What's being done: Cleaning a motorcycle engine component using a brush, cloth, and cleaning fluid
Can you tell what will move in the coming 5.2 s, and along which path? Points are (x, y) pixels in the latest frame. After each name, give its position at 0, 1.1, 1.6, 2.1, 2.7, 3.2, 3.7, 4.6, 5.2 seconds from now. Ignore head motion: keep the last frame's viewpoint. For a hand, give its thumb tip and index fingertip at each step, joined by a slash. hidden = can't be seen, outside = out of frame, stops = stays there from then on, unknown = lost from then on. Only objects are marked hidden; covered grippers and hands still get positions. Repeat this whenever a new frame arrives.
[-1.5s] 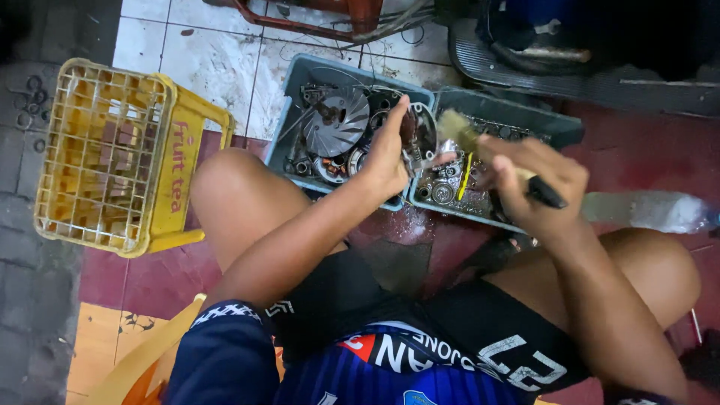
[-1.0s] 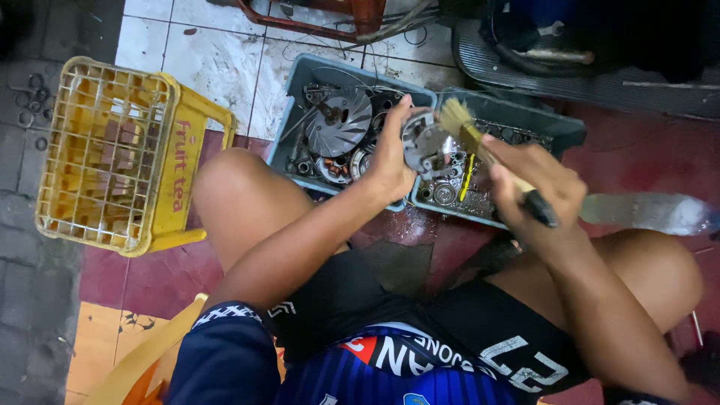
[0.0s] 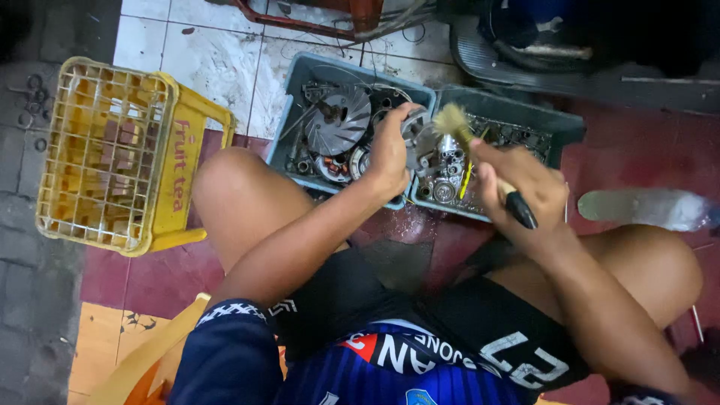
silver metal engine housing: (421, 137) (433, 141) (448, 154) (447, 144) (446, 135) (436, 135) (413, 128) (407, 140) (424, 153)
wooden paintbrush with black tip: (487, 166) (497, 150) (518, 145) (513, 165) (509, 138) (514, 166) (488, 183) (509, 173) (505, 176)
left hand: (409, 107)/(423, 113) (414, 123)/(431, 129) (438, 133)/(442, 134) (426, 117)/(440, 121) (448, 130)/(447, 113) (423, 113)/(440, 117) (405, 96)/(412, 111) (396, 99)/(407, 111) (423, 117)/(421, 132)
right hand: (470, 172)/(464, 177) (493, 140)/(468, 138) (511, 131)/(495, 130) (500, 164)/(484, 156) (530, 123)/(500, 121) (512, 161)/(493, 152) (470, 187)/(465, 178) (507, 160)/(487, 157) (501, 173)/(482, 159)

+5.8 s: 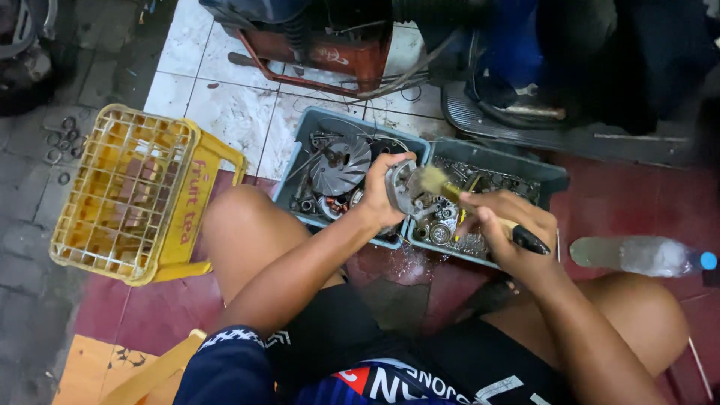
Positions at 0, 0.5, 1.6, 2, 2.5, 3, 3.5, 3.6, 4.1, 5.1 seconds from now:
silver metal engine housing: (411, 189) (420, 196) (390, 197) (410, 197) (426, 190) (478, 183) (490, 181) (487, 182) (466, 182) (432, 173)
wooden paintbrush with black tip: (484, 211) (480, 224) (433, 209) (471, 209) (506, 197) (520, 236) (520, 246) (494, 262) (477, 260) (565, 230)
left hand: (404, 156)/(414, 162) (416, 158)/(436, 171) (390, 161)/(400, 172) (412, 164)/(423, 174) (419, 156)/(421, 167) (466, 166)/(470, 182) (479, 181)/(481, 172) (474, 180)/(477, 171) (446, 169)/(453, 170) (414, 137)/(440, 150)
right hand: (476, 213)/(458, 204) (483, 216)/(462, 209) (425, 198)/(414, 193) (466, 202)/(449, 195) (513, 189)/(485, 188) (512, 237)/(504, 216) (511, 260)/(501, 246) (493, 263)/(491, 246) (486, 251)/(481, 233) (574, 225)/(541, 217)

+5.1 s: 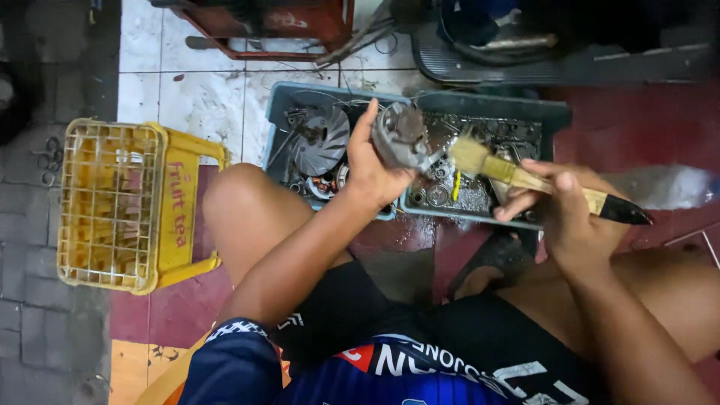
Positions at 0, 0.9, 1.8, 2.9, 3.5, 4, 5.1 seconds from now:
silver metal engine housing: (403, 137) (402, 157) (412, 174) (407, 165) (407, 160) (416, 166) (403, 166)
wooden paintbrush with black tip: (546, 183) (496, 216) (496, 210) (493, 205) (501, 210) (472, 233) (485, 182)
left hand: (373, 102)/(409, 109) (394, 122)/(412, 143) (401, 131)/(432, 140) (403, 129)/(429, 127) (399, 125)/(418, 128) (395, 133)/(414, 133) (404, 182)/(398, 167)
right hand: (553, 177)/(519, 171) (507, 217)/(479, 201) (493, 216)/(469, 199) (449, 260)/(423, 238) (504, 217)/(478, 196) (474, 228)/(454, 209) (487, 162)/(465, 166)

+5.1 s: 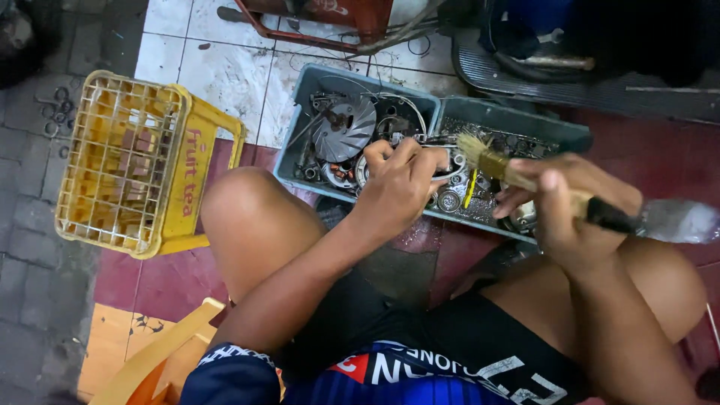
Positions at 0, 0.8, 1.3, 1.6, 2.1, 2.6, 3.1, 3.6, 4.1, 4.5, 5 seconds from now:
silver metal engine housing: (442, 164) (440, 144) (443, 127) (479, 139) (479, 144) (478, 156) (485, 152) (507, 147) (451, 156) (461, 154) (458, 144)
wooden paintbrush with black tip: (540, 187) (496, 174) (485, 171) hidden hidden hidden hidden (484, 210) (486, 196) (577, 149) (517, 175)
left hand: (438, 181)/(440, 164) (433, 154)/(439, 111) (450, 148)/(424, 97) (457, 159)/(452, 102) (470, 169)/(469, 97) (468, 181)/(465, 105) (472, 172)/(471, 103) (472, 188)/(471, 125) (425, 122)/(488, 135) (442, 123)/(467, 135) (434, 110)/(454, 118)
right hand: (548, 167)/(519, 169) (501, 159)/(482, 169) (474, 148)/(467, 132) (455, 159)/(485, 132) (464, 172)/(489, 139) (469, 182)/(487, 141) (475, 180)/(496, 137) (508, 177)/(493, 170) (468, 168)/(473, 177) (635, 119)/(554, 130) (529, 148)/(498, 157)

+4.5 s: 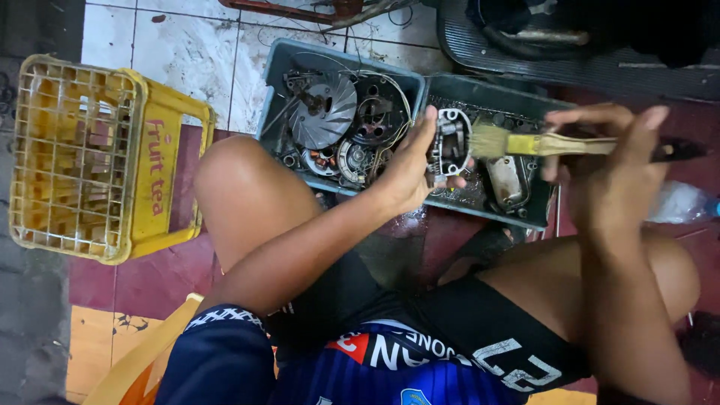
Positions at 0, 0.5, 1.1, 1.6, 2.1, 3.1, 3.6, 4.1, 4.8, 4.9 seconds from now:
silver metal engine housing: (451, 144) (449, 135) (448, 132) (442, 128) (435, 133) (433, 136) (444, 137) (439, 137) stops
wooden paintbrush with black tip: (579, 145) (515, 177) (504, 175) (500, 184) (502, 189) (486, 184) (481, 186) (458, 192) (480, 188) (507, 166)
left hand: (431, 112)/(458, 122) (422, 99)/(443, 104) (428, 98)/(450, 99) (411, 94)/(437, 99) (418, 91)/(448, 105) (414, 96)/(433, 115) (433, 98)/(442, 124) (429, 100)/(444, 120) (424, 106)/(438, 120) (425, 106)/(432, 117)
right hand: (648, 117)/(554, 122) (530, 150)/(494, 155) (497, 163)/(476, 170) (495, 165)/(469, 162) (500, 173)/(481, 183) (479, 170)/(466, 184) (472, 170)/(463, 184) (441, 186)/(446, 196) (479, 167)/(461, 176) (500, 159)/(476, 163)

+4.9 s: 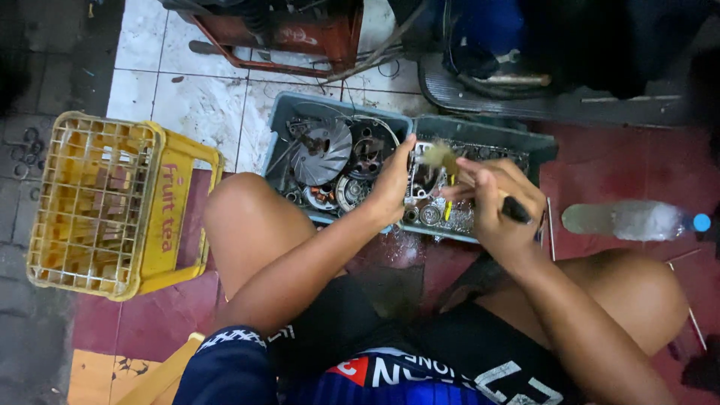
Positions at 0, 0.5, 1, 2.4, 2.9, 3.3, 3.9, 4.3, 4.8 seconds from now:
silver metal engine housing: (425, 170) (420, 160) (421, 161) (418, 161) (428, 170) (431, 168) (406, 159) (376, 143) (401, 133)
wooden paintbrush with black tip: (477, 182) (470, 182) (462, 184) (490, 178) (505, 178) (482, 202) (534, 156) (457, 150) (480, 198)
left hand: (408, 138)/(416, 148) (407, 130)/(421, 145) (400, 126)/(430, 137) (406, 129)/(418, 143) (425, 139)/(439, 138) (418, 138)/(434, 145) (400, 127)/(410, 130) (359, 114)/(377, 114) (389, 101)/(391, 103)
right hand: (470, 176)/(452, 182) (456, 174)/(441, 178) (447, 177)/(435, 187) (468, 178)/(460, 188) (501, 166)/(480, 175) (487, 173)/(470, 191) (629, 133)/(529, 148) (429, 157)/(432, 152) (443, 183)/(445, 182)

